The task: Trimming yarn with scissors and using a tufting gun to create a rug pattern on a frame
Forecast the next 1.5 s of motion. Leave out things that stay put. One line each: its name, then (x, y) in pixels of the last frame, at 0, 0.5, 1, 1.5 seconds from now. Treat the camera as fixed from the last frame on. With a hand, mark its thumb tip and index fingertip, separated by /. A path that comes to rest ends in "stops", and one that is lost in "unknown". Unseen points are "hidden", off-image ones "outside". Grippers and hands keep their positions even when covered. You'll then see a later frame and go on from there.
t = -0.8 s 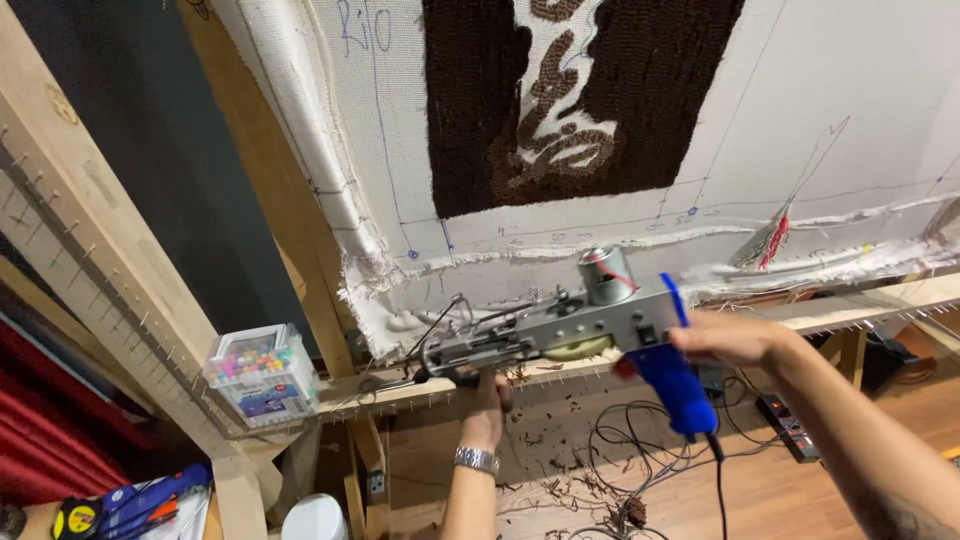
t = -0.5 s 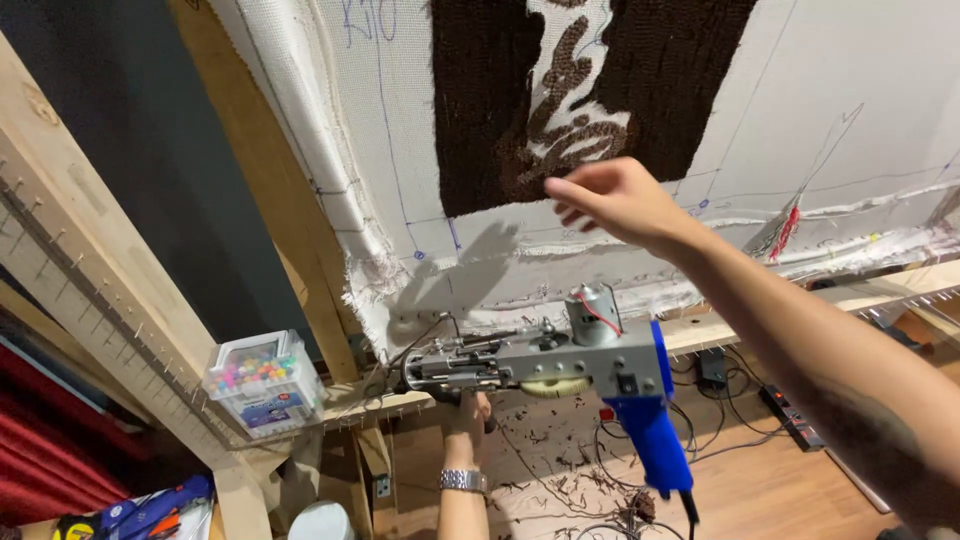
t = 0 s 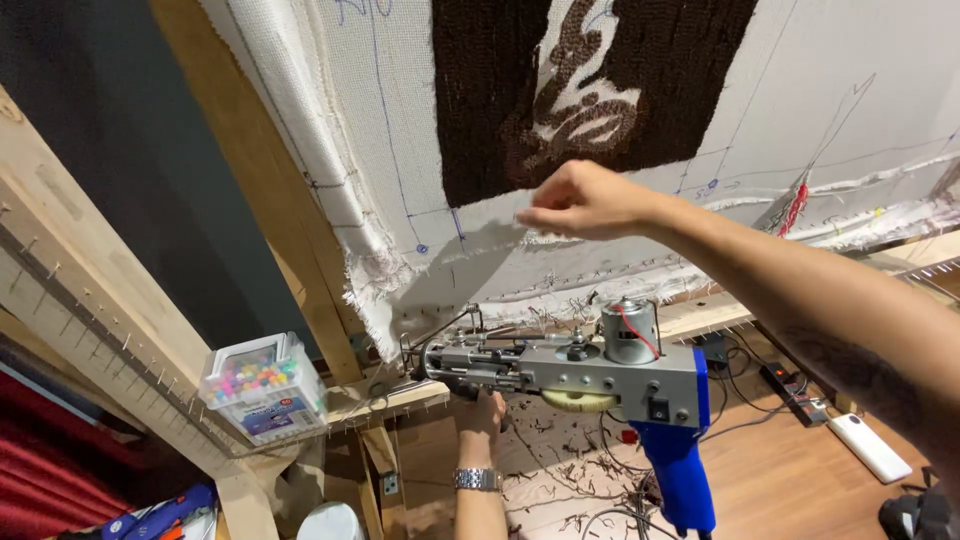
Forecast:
tufting gun with blue handle: (597, 376) (603, 359) (607, 362) (612, 363)
right hand: (520, 214)/(546, 232) (539, 117)/(535, 110) (559, 146)/(557, 139) (525, 153)/(537, 143)

